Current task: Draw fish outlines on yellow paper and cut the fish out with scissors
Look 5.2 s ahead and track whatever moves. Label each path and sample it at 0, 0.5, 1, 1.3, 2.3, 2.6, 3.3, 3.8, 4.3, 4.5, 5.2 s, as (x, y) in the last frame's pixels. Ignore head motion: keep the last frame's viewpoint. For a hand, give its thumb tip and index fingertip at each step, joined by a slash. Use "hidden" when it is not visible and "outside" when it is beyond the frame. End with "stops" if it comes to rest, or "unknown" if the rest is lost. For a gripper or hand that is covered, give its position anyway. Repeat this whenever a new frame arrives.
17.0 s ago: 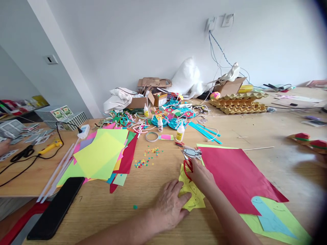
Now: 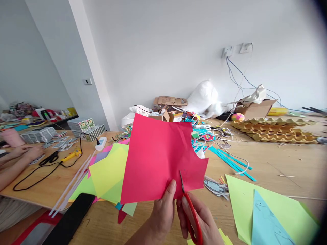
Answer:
red-handled scissors: (189, 206) (189, 206) (190, 205) (188, 205) (216, 218) (226, 222) (210, 218) (209, 219) (208, 220) (209, 221) (208, 225)
large red paper sheet: hidden hidden (164, 164) (163, 164) (173, 153) (176, 150) (180, 155) (184, 158) (189, 166) (190, 167) (199, 177)
right hand: (179, 197)/(181, 214) (182, 193)/(182, 216) (187, 196)/(179, 207) (183, 194)/(183, 217) unknown

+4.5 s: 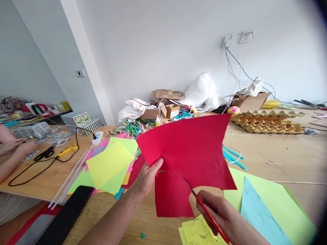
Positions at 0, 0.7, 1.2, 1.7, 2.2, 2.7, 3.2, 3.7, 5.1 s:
red-handled scissors: (202, 206) (202, 209) (202, 210) (201, 207) (202, 211) (203, 213) (206, 217) (206, 216) (208, 219)
large red paper sheet: (186, 158) (194, 167) (195, 168) (194, 168) (195, 171) (193, 176) (195, 175) (197, 175) (199, 181)
left hand: (162, 157)/(163, 149) (167, 162)/(169, 157) (168, 160)/(172, 158) (168, 160)/(171, 157) (170, 160)/(173, 157) (171, 163)/(176, 156) (171, 160)/(175, 156) (171, 161)/(173, 157) (176, 166)/(179, 164)
right hand: (193, 199)/(203, 216) (192, 203)/(198, 219) (192, 203)/(197, 220) (190, 200)/(200, 219) (190, 203)/(196, 221) (193, 206)/(202, 224) (196, 209)/(201, 228) (197, 209)/(203, 229) (197, 211)/(205, 231)

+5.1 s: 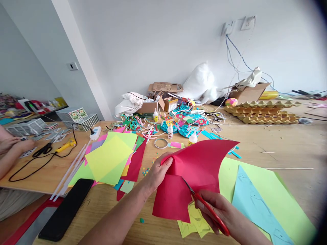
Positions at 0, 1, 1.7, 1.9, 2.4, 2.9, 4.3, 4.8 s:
red-handled scissors: (202, 203) (200, 205) (201, 206) (201, 207) (218, 204) (239, 174) (229, 180) (224, 175)
large red paper sheet: (194, 170) (196, 170) (195, 172) (194, 172) (193, 159) (206, 161) (195, 161) (118, 143)
small red paper piece: hidden hidden hidden hidden (166, 198) (178, 207) (191, 218) (191, 218)
left hand: (172, 157)/(175, 155) (172, 157)/(175, 157) (172, 159)/(176, 156) (172, 159)/(175, 156) (169, 156)/(173, 160) (182, 165)/(182, 165) (189, 168)/(189, 166) (115, 150)/(115, 148)
right hand: (192, 197)/(200, 214) (189, 199)/(198, 215) (189, 199)/(200, 214) (189, 200)/(201, 216) (208, 195)/(211, 208) (220, 170)/(219, 164) (211, 174)/(207, 169) (213, 175)/(213, 176)

